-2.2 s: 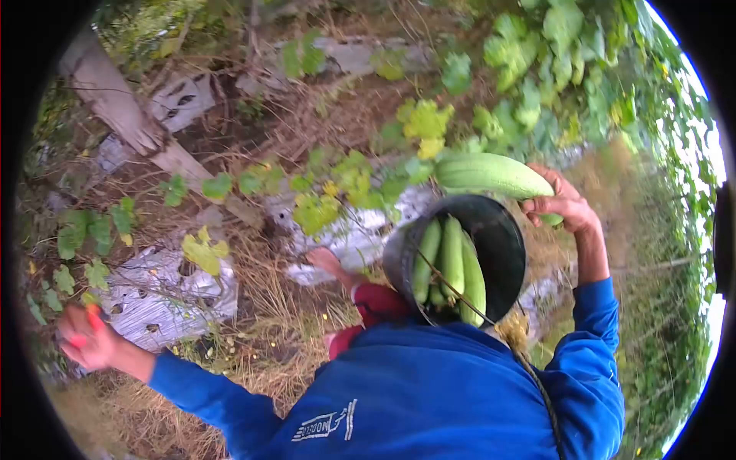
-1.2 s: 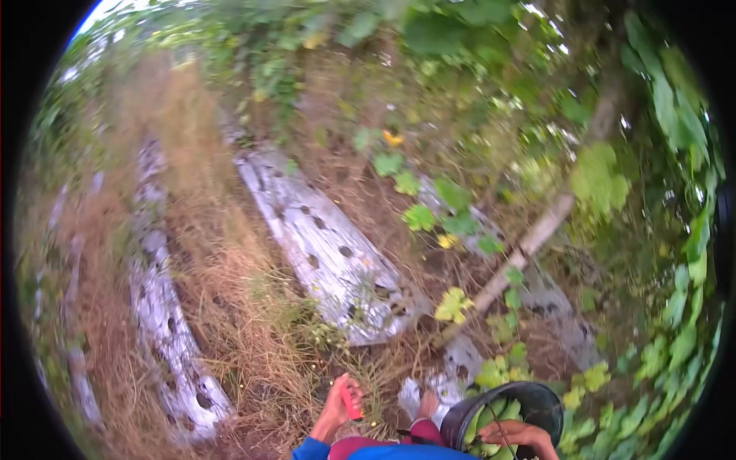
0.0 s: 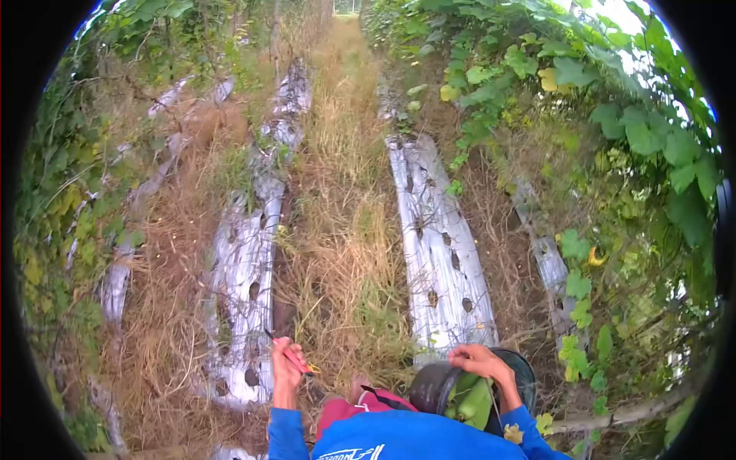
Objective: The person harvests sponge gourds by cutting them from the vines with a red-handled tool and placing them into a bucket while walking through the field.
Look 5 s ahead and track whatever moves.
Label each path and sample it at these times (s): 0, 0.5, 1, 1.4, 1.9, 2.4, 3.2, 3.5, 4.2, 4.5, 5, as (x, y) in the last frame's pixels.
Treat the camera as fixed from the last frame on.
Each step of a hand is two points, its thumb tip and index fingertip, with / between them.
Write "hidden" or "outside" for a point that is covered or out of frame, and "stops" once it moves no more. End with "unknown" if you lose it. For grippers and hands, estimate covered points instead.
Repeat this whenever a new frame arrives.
red-handled knife: (291, 356) (263, 262) (289, 151) (325, 127) (345, 74) (373, 48) (400, 48) (399, 51) (358, 43) (344, 31) (332, 15)
black bucket: (471, 391) (421, 263) (390, 153) (401, 108) (374, 49) stops
leafy vine shoot: hidden hidden hidden (417, 32) (417, 32) (417, 32) (417, 33) (411, 32) (379, 23) (369, 15) (361, 5)
left hand: (284, 342)/(287, 343) (259, 249)/(263, 251) (292, 139)/(294, 144) (327, 121)/(328, 125) (348, 73)/(350, 78) (376, 47)/(377, 50) (402, 44)/(405, 46) (402, 45)/(405, 48) (361, 40)/(361, 39) (347, 27)/(349, 28) (335, 11)/(338, 13)
right hand: (452, 362)/(452, 360) (393, 238)/(399, 241) (376, 149)/(379, 155) (396, 111)/(399, 118) (397, 66)/(400, 69) (394, 65)/(395, 70) (415, 60)/(415, 63) (420, 47)/(422, 50) (368, 36)/(366, 38) (355, 28)/(352, 28) (358, 17)/(354, 12)

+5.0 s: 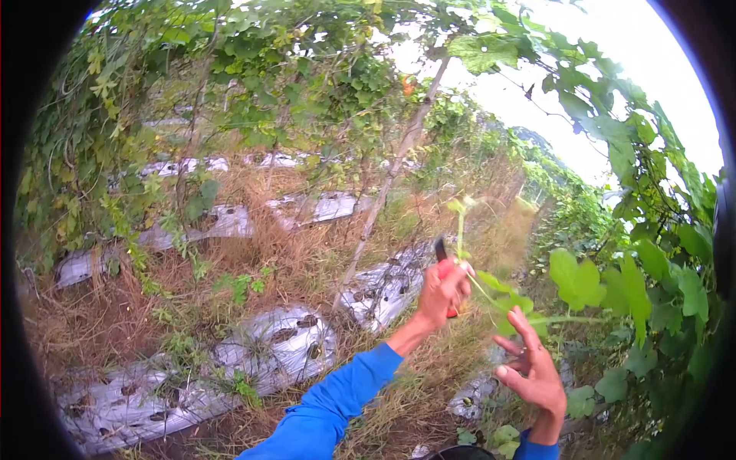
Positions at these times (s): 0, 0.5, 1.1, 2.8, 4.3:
red-handled knife: (445, 274) (406, 108) (391, 40) hidden (373, 312)
leafy vine shoot: (558, 313) (547, 165) (587, 149) (698, 236) hidden
left hand: (465, 264)/(470, 276) (426, 93)/(436, 102) (409, 3)/(424, 10) unknown
right hand: (503, 368)/(515, 317) (660, 274)/(670, 252) (648, 250)/(648, 235) (700, 234)/(696, 232) unknown

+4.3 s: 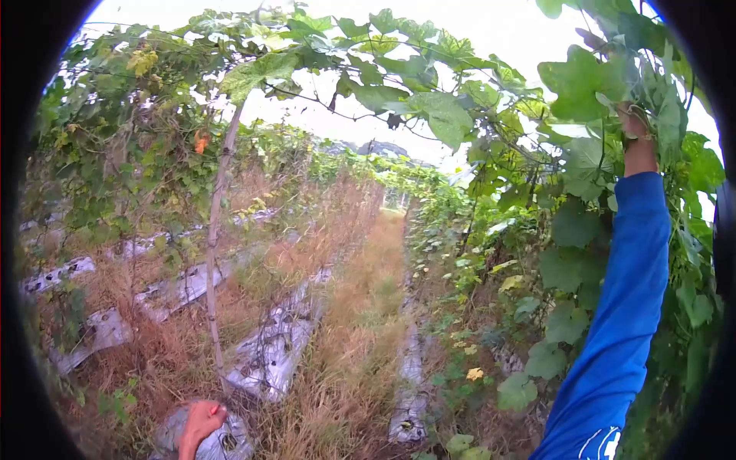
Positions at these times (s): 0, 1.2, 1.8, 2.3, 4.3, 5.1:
red-handled knife: (215, 409) (282, 357) (284, 408) (257, 434) (249, 434) (279, 347)
leafy vine shoot: (598, 86) (622, 82) (643, 106) hidden hidden hidden
left hand: (221, 416)/(214, 420) (292, 358)/(295, 370) (291, 407)/(296, 416) (263, 435)/(271, 442) (248, 416)/(250, 418) (282, 343)/(283, 347)
right hand: (614, 67)/(611, 61) (617, 43)/(614, 21) (641, 40)/(621, 27) (630, 132)/(616, 131) (367, 379)/(374, 387) (396, 364)/(404, 373)

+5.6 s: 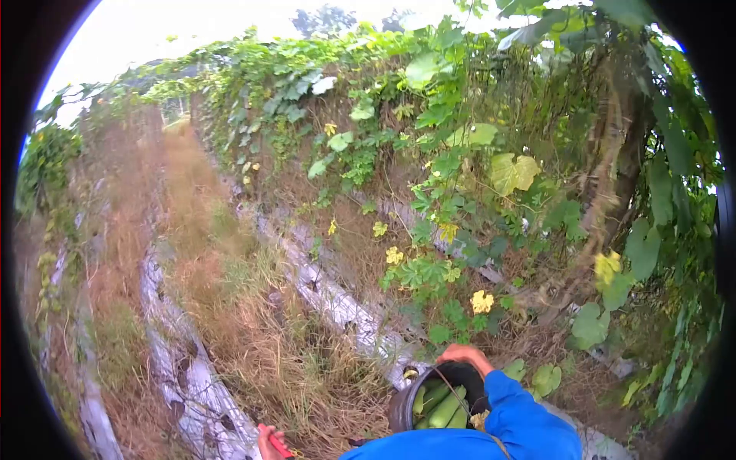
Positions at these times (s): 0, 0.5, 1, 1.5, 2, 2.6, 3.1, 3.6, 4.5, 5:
red-handled knife: (276, 443) (226, 374) (192, 274) (194, 248) (193, 223) (191, 187) (208, 148) (237, 92) hidden hidden
black bucket: (439, 401) (382, 360) (332, 301) hidden hidden (250, 154) stops
left hand: (266, 431)/(272, 432) (219, 362)/(223, 363) (191, 267)/(194, 270) (194, 242)/(196, 244) (193, 218)/(195, 221) (192, 183)/(194, 185) (209, 148)/(209, 150) (237, 93)/(236, 94) (268, 70)/(271, 69) (273, 70)/(275, 68)
right hand: (438, 360)/(443, 363) (390, 326)/(394, 332) (348, 267)/(354, 272) (295, 232)/(298, 236) (274, 199)/(275, 202) (251, 167)/(254, 171) (256, 110)/(258, 108) (272, 84)/(279, 79) stops

